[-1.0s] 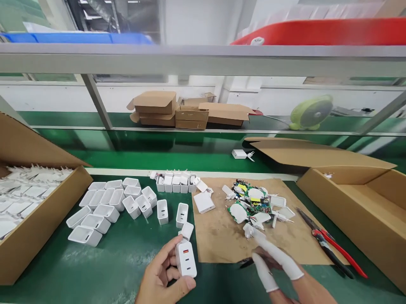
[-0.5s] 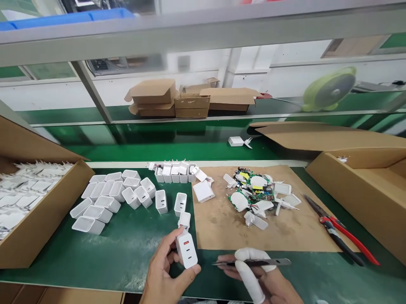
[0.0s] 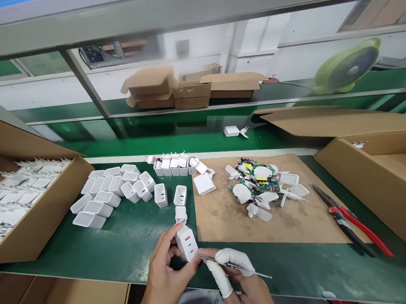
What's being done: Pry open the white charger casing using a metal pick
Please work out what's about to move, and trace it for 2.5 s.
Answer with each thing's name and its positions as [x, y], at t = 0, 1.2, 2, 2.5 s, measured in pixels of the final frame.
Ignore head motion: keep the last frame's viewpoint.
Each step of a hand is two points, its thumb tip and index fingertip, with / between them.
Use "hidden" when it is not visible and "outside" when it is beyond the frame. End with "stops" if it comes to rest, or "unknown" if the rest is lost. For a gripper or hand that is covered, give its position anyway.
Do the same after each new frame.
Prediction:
metal tweezers pick: [235, 267] hidden [227, 281] [225, 281]
right hand: [213, 266]/[207, 254] [206, 278]/[198, 254] [204, 269]/[205, 269] [205, 270]/[204, 270]

